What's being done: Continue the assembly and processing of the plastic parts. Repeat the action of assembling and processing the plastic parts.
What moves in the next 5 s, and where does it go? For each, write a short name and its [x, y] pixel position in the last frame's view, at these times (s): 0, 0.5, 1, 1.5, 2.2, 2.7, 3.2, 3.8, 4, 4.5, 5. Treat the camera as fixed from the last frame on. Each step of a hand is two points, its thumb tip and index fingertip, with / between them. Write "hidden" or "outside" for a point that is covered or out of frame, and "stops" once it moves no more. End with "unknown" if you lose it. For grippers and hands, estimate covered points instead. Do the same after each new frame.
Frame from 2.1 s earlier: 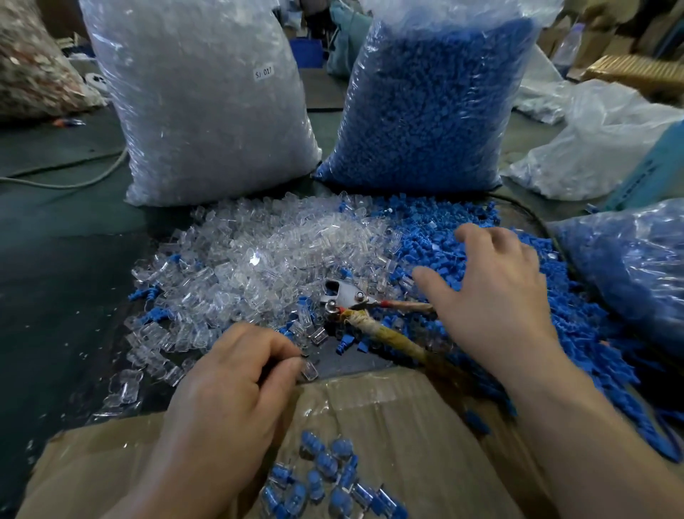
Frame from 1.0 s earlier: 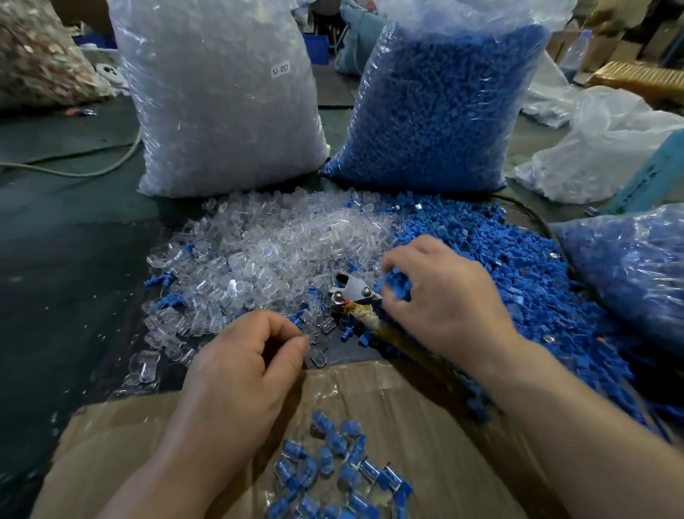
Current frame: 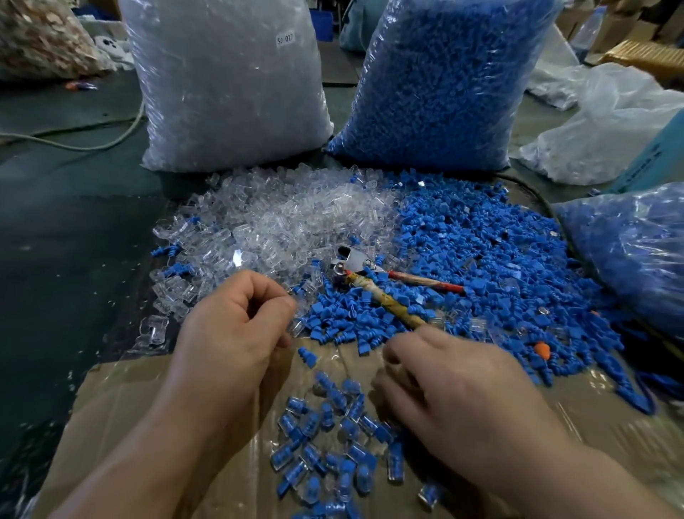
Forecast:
blue and clear plastic connector: hidden [321, 344] [315, 325] [301, 307] [322, 310] [308, 305] [315, 294] [322, 302] [325, 307] [304, 299] [302, 297]
left hand: [289, 307]/[294, 317] [306, 335]/[310, 356] [307, 312]/[318, 308] [291, 306]/[296, 314] [313, 309]/[317, 305] [299, 306]/[309, 293] [321, 308]/[313, 287] [322, 312]/[326, 296] [345, 316]/[328, 296] [300, 314]/[303, 296] [297, 310]/[305, 297]
right hand: [372, 375]/[376, 368] [345, 376]/[331, 369] [316, 326]/[326, 308] [335, 307]/[335, 288] [332, 300]/[315, 294] [366, 293]/[349, 274] [353, 298]/[338, 288] [337, 302]/[325, 303] [333, 309]/[322, 306] [369, 313]/[388, 255] [380, 306]/[393, 260]

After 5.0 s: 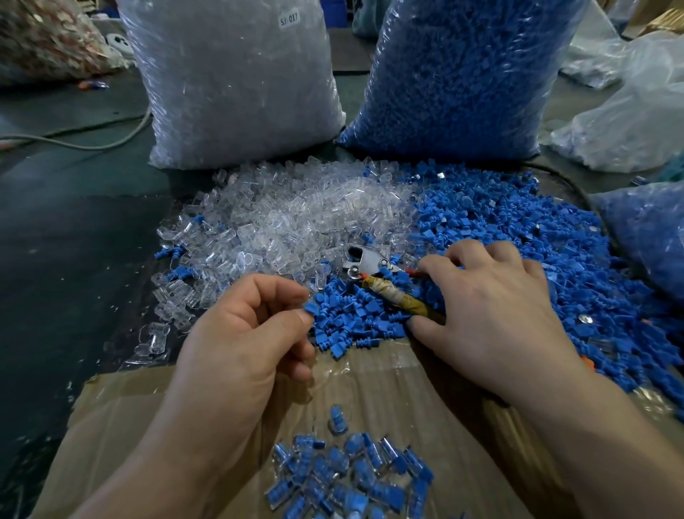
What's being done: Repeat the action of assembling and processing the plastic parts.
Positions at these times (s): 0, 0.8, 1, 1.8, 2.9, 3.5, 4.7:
pliers with red and yellow taped handles: [387, 287] [389, 263] [387, 276] [372, 314] [394, 285] stops
blue and clear plastic connector: [312, 307] [307, 302] [310, 305] [303, 297] [325, 325] [333, 320] [353, 314]
left hand: [307, 320]/[316, 307] [308, 318]/[311, 297] [302, 313]/[310, 299] [297, 312]/[300, 290] [318, 329]/[327, 313] [326, 290]/[323, 310] [348, 324]/[343, 315]
right hand: [399, 314]/[414, 262] [410, 299]/[410, 237] [410, 310]/[411, 250] [398, 349]/[371, 280] [390, 308]/[404, 254] [349, 316]/[353, 324] [348, 314]/[363, 348]

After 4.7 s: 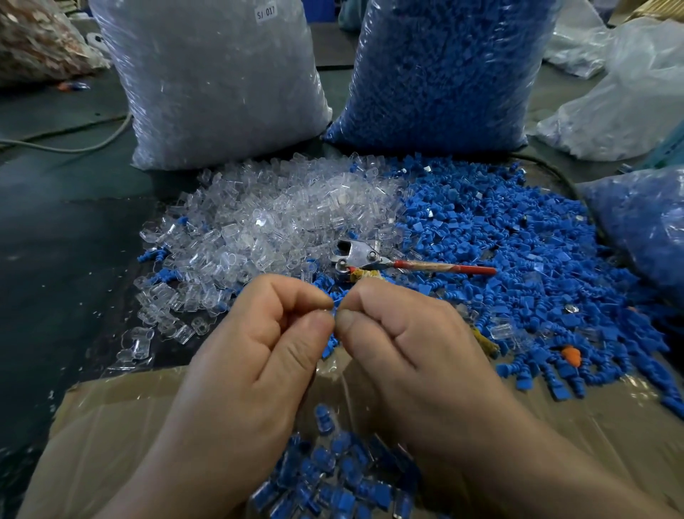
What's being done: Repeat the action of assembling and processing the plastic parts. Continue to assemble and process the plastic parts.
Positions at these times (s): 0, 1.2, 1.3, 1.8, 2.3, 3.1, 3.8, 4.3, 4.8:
blue and clear plastic connector: [335, 311] [312, 416] [308, 416] [284, 411] stops
blue and clear plastic connector: hidden hidden hidden hidden [281, 296] [327, 323] [330, 324] [299, 307] [298, 302]
left hand: [327, 322]/[326, 313] [310, 409]/[320, 373] [317, 387]/[316, 360] [307, 332]/[301, 307] [278, 301]/[290, 295] [321, 331]/[315, 308] [329, 337]/[321, 306] [305, 330]/[297, 316] [297, 328]/[300, 312]
right hand: [330, 311]/[347, 346] [309, 366]/[323, 334] [297, 357]/[319, 327] [329, 323]/[334, 318] [355, 283]/[358, 289] [339, 323]/[331, 323] [335, 314]/[333, 317] [375, 300]/[382, 233] [394, 296]/[405, 251]

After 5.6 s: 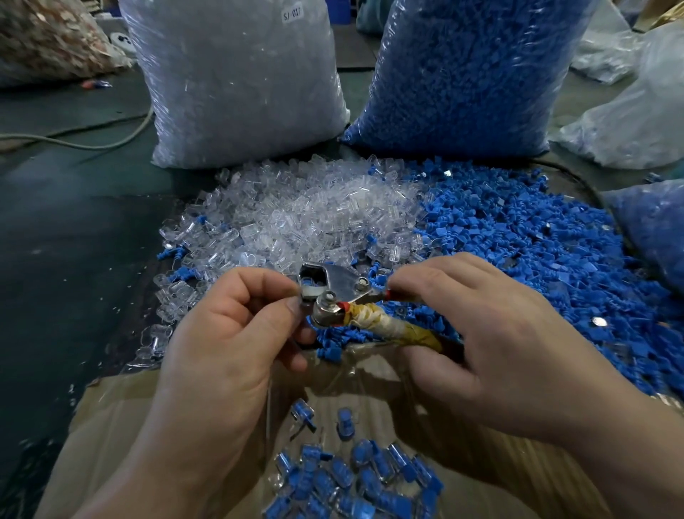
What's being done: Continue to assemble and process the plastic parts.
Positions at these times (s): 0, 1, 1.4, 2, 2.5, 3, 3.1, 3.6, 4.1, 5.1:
pliers with red and yellow taped handles: [379, 317] [396, 281] [402, 287] stops
blue and clear plastic connector: [306, 303] [331, 322] [347, 323] [363, 348] [362, 346] [334, 409] [330, 419] stops
left hand: [295, 311]/[306, 296] [323, 329]/[327, 315] [339, 313]/[340, 310] [363, 347]/[367, 347] [367, 352]/[361, 348] [339, 410]/[334, 408] [327, 362]/[322, 367] [308, 333]/[303, 269] [329, 340]/[327, 326] [336, 324]/[322, 290]
right hand: [402, 349]/[381, 282] [395, 293]/[410, 258] [366, 319]/[367, 325] [373, 358]/[384, 387] [369, 343]/[382, 385] [329, 363]/[339, 351] [317, 360]/[334, 340] [328, 349]/[331, 343] [333, 336]/[341, 331] [347, 327]/[325, 312]

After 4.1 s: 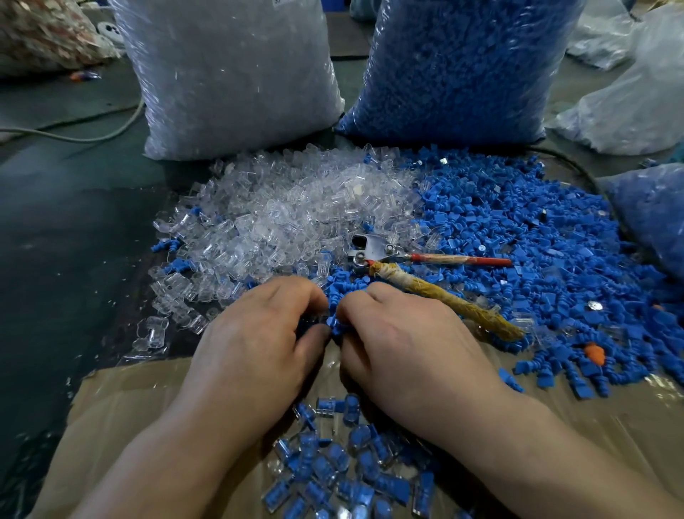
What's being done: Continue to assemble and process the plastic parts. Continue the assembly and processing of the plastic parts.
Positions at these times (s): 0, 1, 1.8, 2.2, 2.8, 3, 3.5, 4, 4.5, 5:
pliers with red and yellow taped handles: [399, 273] [399, 273] [399, 273] [399, 273] [397, 278] [401, 258] [374, 298] [378, 303] [387, 286] [398, 276]
blue and clear plastic connector: hidden [333, 304] [337, 306] [324, 303] [329, 306] [327, 301] [304, 288] [307, 287] [297, 293] [339, 316]
left hand: [328, 329]/[326, 314] [334, 312]/[320, 278] [333, 324]/[338, 292] [322, 318]/[318, 297] [327, 317]/[317, 300] [317, 315]/[316, 294] [304, 297]/[302, 279] [311, 292]/[303, 279] [292, 305]/[296, 293] [334, 320]/[337, 301]
right hand: [332, 324]/[340, 319] [345, 313]/[323, 299] [343, 308]/[333, 303] [381, 293]/[389, 222] [397, 305]/[412, 248] [418, 286]/[429, 240] [401, 331]/[376, 268] [393, 341]/[374, 279] [394, 314]/[400, 259] [352, 312]/[363, 302]

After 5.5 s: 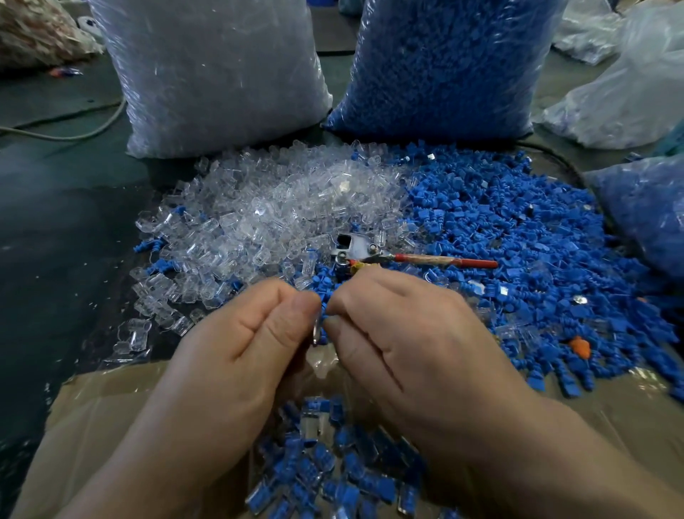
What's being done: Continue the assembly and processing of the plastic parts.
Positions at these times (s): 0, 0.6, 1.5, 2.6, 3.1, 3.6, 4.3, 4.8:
blue and clear plastic connector: [318, 326] [293, 357] [315, 382] stops
blue and clear plastic connector: hidden hidden hidden [300, 286] [321, 300] [321, 305] [282, 294] [315, 325]
left hand: [309, 303]/[310, 330] [294, 338]/[300, 341] [305, 339]/[307, 294] [296, 300]/[299, 275] [313, 312]/[318, 293] [325, 311]/[316, 300] [281, 306]/[281, 292] [306, 324]/[312, 320]
right hand: [323, 315]/[341, 339] [340, 346]/[374, 361] [296, 342]/[319, 313] [337, 290]/[347, 298] [331, 300]/[325, 302] [330, 302]/[323, 307] [347, 313]/[327, 313] [371, 304]/[355, 311]

